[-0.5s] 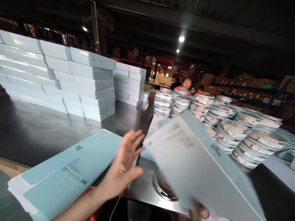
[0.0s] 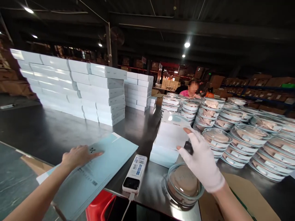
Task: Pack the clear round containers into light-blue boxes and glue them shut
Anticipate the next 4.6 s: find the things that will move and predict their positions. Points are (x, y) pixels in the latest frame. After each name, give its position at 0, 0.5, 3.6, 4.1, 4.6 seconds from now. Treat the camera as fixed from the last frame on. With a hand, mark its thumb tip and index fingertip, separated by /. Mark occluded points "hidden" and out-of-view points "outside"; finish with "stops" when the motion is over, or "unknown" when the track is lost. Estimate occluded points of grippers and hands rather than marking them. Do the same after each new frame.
light-blue box: (94, 169) (142, 187) (194, 187) (190, 191) (173, 215)
green glue gun: hidden (246, 212) hidden hidden outside
left hand: (103, 144)/(88, 153) (133, 181)/(126, 181) (183, 197)/(188, 173) (176, 190)/(178, 169) outside/(163, 196)
right hand: (178, 145)/(182, 130) (180, 200)/(185, 188) unknown

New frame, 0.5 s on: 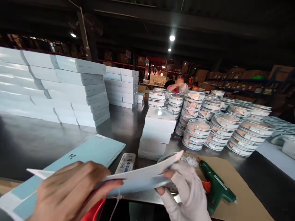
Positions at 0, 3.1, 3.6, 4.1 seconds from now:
light-blue box: (122, 181) (174, 172) (171, 176) (157, 201)
green glue gun: (216, 184) hidden hidden (222, 192)
left hand: (112, 177)/(105, 179) (166, 183)/(170, 160) (160, 178)/(161, 158) (142, 209)/(148, 185)

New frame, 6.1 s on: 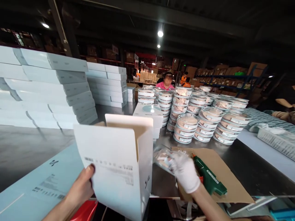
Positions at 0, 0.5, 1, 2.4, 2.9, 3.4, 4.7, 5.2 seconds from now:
light-blue box: (122, 169) (158, 184) (155, 178) (157, 171) (159, 172) (156, 173) hidden (151, 104)
light-blue box: (46, 181) (46, 181) (46, 181) (46, 181) (46, 181) (46, 181) (46, 181) (57, 178)
clear round container: (166, 160) (182, 154) (156, 159) hidden hidden hidden hidden hidden
green glue gun: (207, 176) (207, 176) (207, 176) hidden hidden (201, 175) (185, 169) (185, 169)
left hand: (103, 160)/(107, 157) (145, 193)/(150, 157) (137, 178)/(144, 160) (152, 174)/(155, 155) (150, 176)/(153, 157) (141, 179)/(149, 158) (113, 148)/(115, 139) (68, 147)/(47, 161)
right hand: (168, 157)/(167, 157) (202, 133)/(191, 138) (168, 171)/(168, 155) unknown

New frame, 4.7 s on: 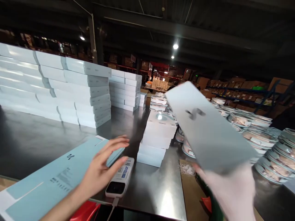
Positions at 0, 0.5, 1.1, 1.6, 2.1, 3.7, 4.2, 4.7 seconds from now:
light-blue box: (60, 175) (70, 175) (138, 188) (170, 185) (179, 179) (181, 183) (179, 186) (167, 182)
green glue gun: (206, 196) (206, 196) (206, 196) (206, 196) (206, 196) hidden hidden (221, 208)
left hand: (126, 154)/(129, 145) (83, 146)/(65, 156) (128, 182)/(122, 180) (163, 181)/(166, 163) (155, 159)/(160, 149) (171, 184)/(176, 166) (168, 184)/(170, 164) (152, 180)/(158, 163)

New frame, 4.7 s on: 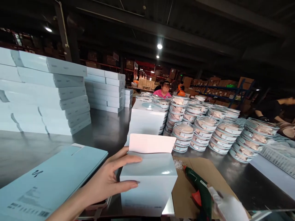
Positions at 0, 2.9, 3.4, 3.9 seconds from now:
light-blue box: (148, 178) (171, 195) (146, 196) (137, 196)
clear round container: hidden (171, 157) (156, 169) (135, 186)
left hand: (135, 179)/(141, 161) (154, 217)/(167, 182) outside/(140, 169) outside/(121, 172)
right hand: (204, 181)/(207, 193) (169, 162)/(170, 157) unknown

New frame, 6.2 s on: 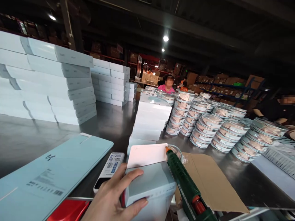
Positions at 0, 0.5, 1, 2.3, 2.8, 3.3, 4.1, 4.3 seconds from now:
light-blue box: (152, 117) (152, 117) (152, 117) (152, 117) (154, 119) (140, 107) (138, 109) (138, 109)
light-blue box: (155, 106) (155, 106) (155, 106) (155, 106) (158, 108) (142, 98) (140, 100) (140, 100)
light-blue box: (148, 187) (136, 188) (128, 187) (155, 95) (160, 94) (143, 87) stops
light-blue box: (53, 173) (53, 173) (53, 173) (53, 173) (53, 173) (53, 173) (39, 172) (94, 152)
green glue gun: hidden (197, 176) (184, 168) stops
stack of light-blue boxes: (144, 136) (144, 136) (144, 136) (144, 136) (147, 139) (135, 125) (133, 125) (133, 125)
left hand: (140, 197)/(141, 173) (121, 208)/(131, 176) (117, 201)/(116, 170) (108, 128)/(107, 129) (137, 125)/(140, 127) (128, 119)/(128, 120) (49, 138)/(28, 141) (68, 149)/(56, 147)

